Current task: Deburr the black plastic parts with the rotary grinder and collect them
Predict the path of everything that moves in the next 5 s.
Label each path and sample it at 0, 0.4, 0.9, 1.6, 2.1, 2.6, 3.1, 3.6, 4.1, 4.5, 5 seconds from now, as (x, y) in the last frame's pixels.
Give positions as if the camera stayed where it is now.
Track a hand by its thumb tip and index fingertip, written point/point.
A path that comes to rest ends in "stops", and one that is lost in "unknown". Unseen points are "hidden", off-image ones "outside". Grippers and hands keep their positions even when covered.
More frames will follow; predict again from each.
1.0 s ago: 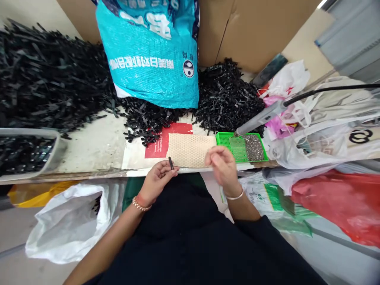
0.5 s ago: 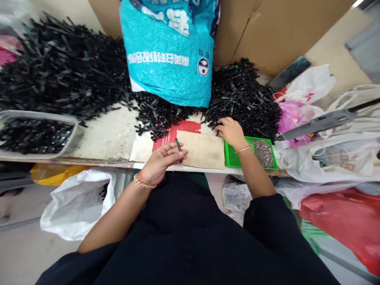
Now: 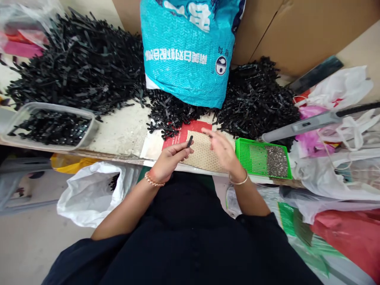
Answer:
black plastic part: (189, 142) (190, 148) (189, 148) (191, 146) (191, 146) (159, 137) (139, 146) (156, 146) (168, 148) (178, 154) (182, 153)
long black plastic strip: (210, 135) (195, 153) (193, 152) (196, 152) (196, 153) (166, 143) (145, 152) (162, 153) (172, 155) (185, 162) (188, 161)
short black plastic link: hidden hidden hidden hidden hidden hidden (165, 134) (164, 135) (172, 141) (176, 144) (180, 147)
left hand: (193, 152)/(194, 145) (191, 157)/(192, 157) (189, 154)/(189, 157) (190, 153)/(190, 155) (192, 151)/(190, 157) (161, 138)/(159, 145) (138, 146)/(139, 153) (154, 146)/(159, 152) (166, 147)/(169, 150) (176, 154)/(176, 156) (184, 154)/(183, 156)
right hand: (213, 138)/(202, 129) (192, 158)/(193, 155) (193, 156)/(190, 153) (195, 156)/(192, 153) (194, 156)/(191, 153) (188, 149)/(184, 142) (168, 135)/(166, 136) (159, 140)/(165, 133) (174, 145)/(173, 137) (180, 156)/(175, 151) (201, 148)/(197, 144)

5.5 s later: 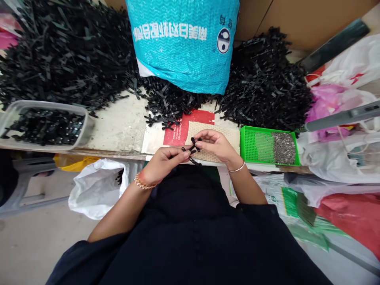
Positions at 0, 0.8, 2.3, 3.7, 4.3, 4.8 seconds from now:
grey corded rotary tool: (344, 116) (344, 116) (344, 116) (318, 129) (320, 132) (321, 133)
black plastic part: (190, 153) (197, 158) (203, 141) (245, 131) (244, 133) (242, 131)
long black plastic strip: (195, 162) (201, 169) (213, 152) hidden hidden hidden
left hand: (192, 155)/(190, 161) (198, 157)/(195, 164) (212, 143)/(202, 147) (258, 132)/(242, 130) (253, 129)/(240, 132) (253, 128)/(238, 130)
right hand: (195, 144)/(194, 138) (194, 143)/(192, 138) (207, 151)/(205, 144) (248, 139)/(252, 137) (250, 138)/(252, 134) (259, 136)/(255, 136)

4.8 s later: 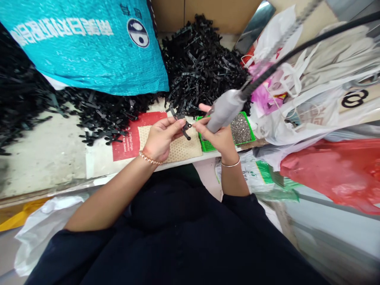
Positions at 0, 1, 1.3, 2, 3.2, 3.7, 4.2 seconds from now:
grey corded rotary tool: (224, 110) (248, 107) (248, 107) (249, 104) (237, 95) (231, 93) (231, 94)
black plastic part: (183, 124) (192, 135) stops
left hand: (189, 118)/(181, 124) (199, 135)/(191, 133) stops
right hand: (196, 125)/(197, 125) (219, 110)/(219, 103) (218, 109)/(218, 102) (226, 109)/(226, 107) (215, 93)/(209, 92) (210, 94)/(205, 96) (208, 95)/(205, 98)

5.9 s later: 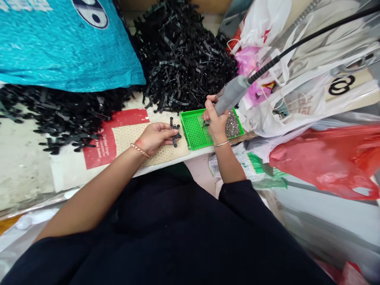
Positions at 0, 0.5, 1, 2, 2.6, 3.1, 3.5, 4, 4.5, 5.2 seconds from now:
grey corded rotary tool: (229, 97) (232, 98) (213, 99) (214, 103) (210, 105) (213, 103) (210, 105) stops
right hand: (206, 101)/(208, 98) (211, 100)/(213, 97) (184, 102)/(184, 101) (186, 104)/(186, 107) (178, 112)/(180, 110) (181, 110)/(183, 108) (180, 111)/(182, 109) (181, 111)/(183, 109) (178, 112)/(182, 110) (176, 114)/(179, 110)

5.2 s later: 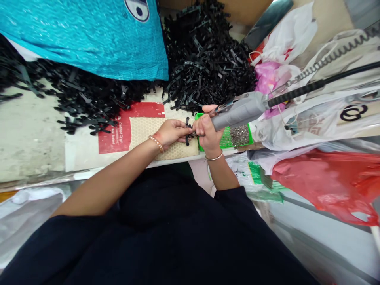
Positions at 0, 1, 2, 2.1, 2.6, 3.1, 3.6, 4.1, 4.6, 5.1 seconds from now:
grey corded rotary tool: (235, 112) (237, 111) (231, 106) (241, 99) (250, 104) (243, 86) (254, 106) (250, 106) stops
left hand: (200, 130)/(189, 132) (199, 131)/(190, 132) (199, 131)/(190, 131) (198, 131)/(191, 131) (197, 132)/(190, 130) (192, 128)/(189, 128) (195, 128)/(189, 128) (193, 131)/(190, 128) stops
right hand: (202, 115)/(202, 111) (207, 112)/(203, 107) (200, 113)/(199, 111) (208, 109)/(204, 107) (223, 112)/(233, 101) (221, 101)/(246, 80) (238, 105)/(240, 97) (234, 103)/(230, 102) stops

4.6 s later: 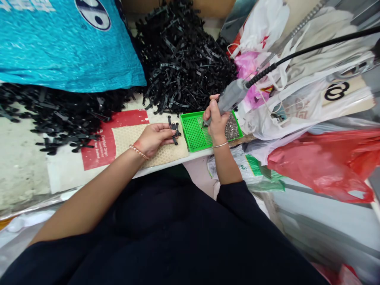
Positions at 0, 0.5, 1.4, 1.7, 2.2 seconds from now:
grey corded rotary tool: (227, 99) (228, 99) (247, 98) (218, 99) (213, 100)
right hand: (212, 99)/(208, 97) (212, 100)/(209, 97) (225, 94)/(211, 89) (201, 98)/(187, 96) (195, 97)/(187, 100)

